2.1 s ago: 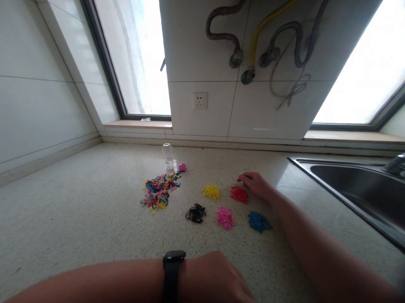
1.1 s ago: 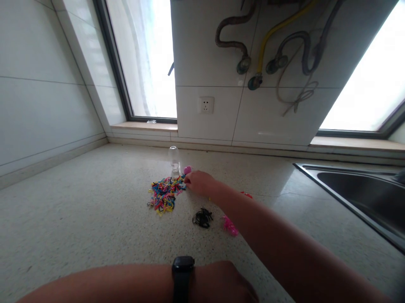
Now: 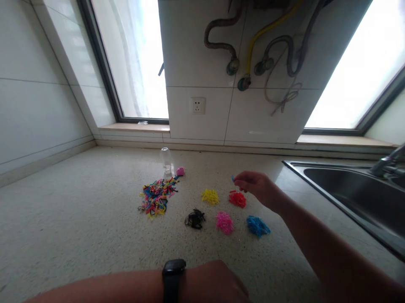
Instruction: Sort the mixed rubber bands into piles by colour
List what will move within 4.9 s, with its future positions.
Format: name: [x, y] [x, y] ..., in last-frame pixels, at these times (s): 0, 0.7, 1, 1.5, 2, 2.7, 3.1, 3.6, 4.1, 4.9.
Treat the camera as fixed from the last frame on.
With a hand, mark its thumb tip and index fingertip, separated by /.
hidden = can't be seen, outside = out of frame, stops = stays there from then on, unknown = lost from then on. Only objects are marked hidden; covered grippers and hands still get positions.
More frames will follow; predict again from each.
blue rubber band: [233, 178] [256, 179] [255, 182] [266, 179] [253, 211] hidden hidden hidden hidden hidden
left hand: outside outside outside outside outside outside outside outside [195, 193]/[195, 196] [166, 187]/[167, 187]
right hand: [235, 183]/[233, 183] [255, 182]/[255, 180] [257, 185]/[259, 183] [269, 183]/[270, 181] [258, 214]/[258, 213] [253, 199]/[257, 206] [243, 186]/[246, 195] [244, 183]/[249, 194] stops

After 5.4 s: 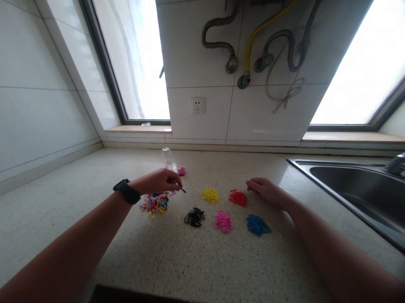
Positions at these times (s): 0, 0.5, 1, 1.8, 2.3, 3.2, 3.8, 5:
black rubber band: [182, 189] [214, 210] [216, 211] [221, 211] [221, 215] [219, 222] [218, 216] [218, 217]
left hand: [180, 189]/[181, 189] [208, 208]/[209, 208] [212, 206]/[212, 210] [216, 207]/[213, 214] [216, 216]/[214, 215] [216, 223]/[214, 218] stops

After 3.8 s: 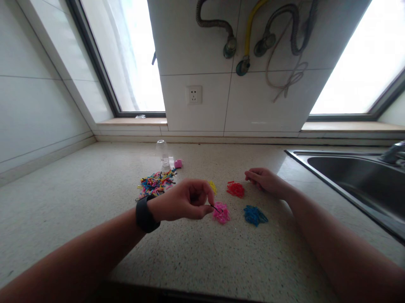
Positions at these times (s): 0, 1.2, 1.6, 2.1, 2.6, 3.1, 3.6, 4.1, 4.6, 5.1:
black rubber band: [215, 208] [215, 209] [217, 202] [209, 189] [194, 205] [197, 206] [193, 206] [201, 207] hidden hidden
left hand: [215, 214]/[210, 206] [214, 212]/[211, 209] [215, 203]/[210, 199] [206, 187]/[205, 186] [191, 203]/[194, 201] [195, 208]/[196, 204] [191, 209]/[194, 203] [201, 206]/[201, 204] [240, 302]/[238, 295] outside/[239, 298]
right hand: [244, 172]/[247, 181] [245, 172]/[247, 181] [245, 173]/[247, 181] [245, 174]/[246, 182] [244, 173]/[246, 182] [244, 174]/[247, 182] [244, 174]/[246, 182] [244, 174]/[247, 182] [244, 174]/[247, 182] [231, 175]/[231, 179]

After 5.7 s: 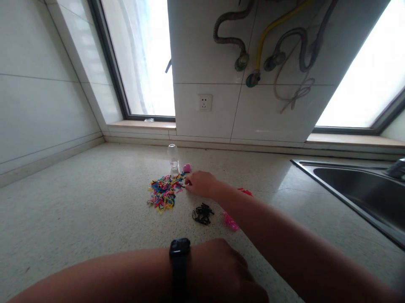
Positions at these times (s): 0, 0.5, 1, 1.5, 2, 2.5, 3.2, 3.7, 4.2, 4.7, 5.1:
black rubber band: hidden [193, 184] [230, 190] [234, 196] [235, 198] [234, 198] [234, 195] [239, 190] [247, 186] [214, 201] [202, 215]
left hand: outside outside outside/[255, 301] outside outside outside outside/[249, 302] outside/[250, 301] stops
right hand: [187, 187]/[187, 186] [198, 185]/[198, 187] [236, 193]/[236, 193] [241, 197]/[240, 197] [241, 200]/[243, 197] [240, 202]/[242, 197] [238, 200]/[237, 196] [247, 193]/[242, 192] [255, 186]/[248, 188] [219, 206]/[218, 205] [205, 217]/[207, 215]

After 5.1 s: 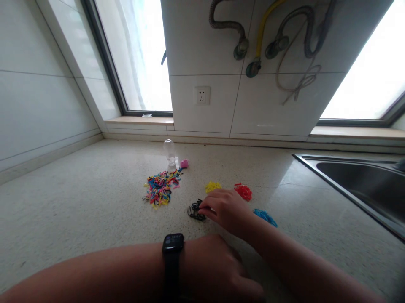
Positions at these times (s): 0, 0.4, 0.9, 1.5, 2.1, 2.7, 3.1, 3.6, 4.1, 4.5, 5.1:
red rubber band: hidden hidden hidden hidden hidden hidden hidden hidden [184, 180] [194, 180] [210, 181]
left hand: outside/[246, 297] [247, 302]/[247, 296] outside/[247, 298] [202, 196]/[205, 197] [171, 178]/[171, 178] [171, 180]/[173, 179] [174, 181]/[171, 179] [172, 181]/[174, 180] [180, 179]/[179, 178] [169, 177]/[168, 179] [208, 184]/[207, 188]
right hand: [200, 212]/[202, 211] [198, 213]/[200, 213] [256, 162]/[249, 166] [249, 166]/[245, 172] [249, 165]/[245, 172] [247, 167]/[243, 173] [246, 168]/[242, 174] [245, 169]/[242, 175] stops

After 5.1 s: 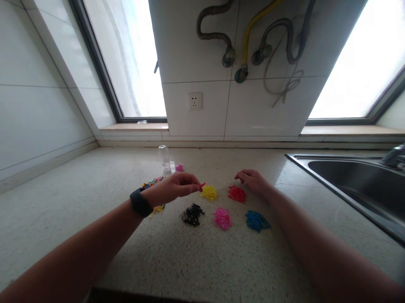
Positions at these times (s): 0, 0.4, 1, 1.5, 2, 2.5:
red rubber band: [202, 185] [214, 193] [216, 202] [212, 191] [212, 194] [215, 195]
left hand: [200, 188]/[201, 192] [210, 190]/[213, 199] [214, 196]/[216, 207] [211, 194]/[208, 198] [213, 199]/[210, 201] [215, 198]/[212, 204]

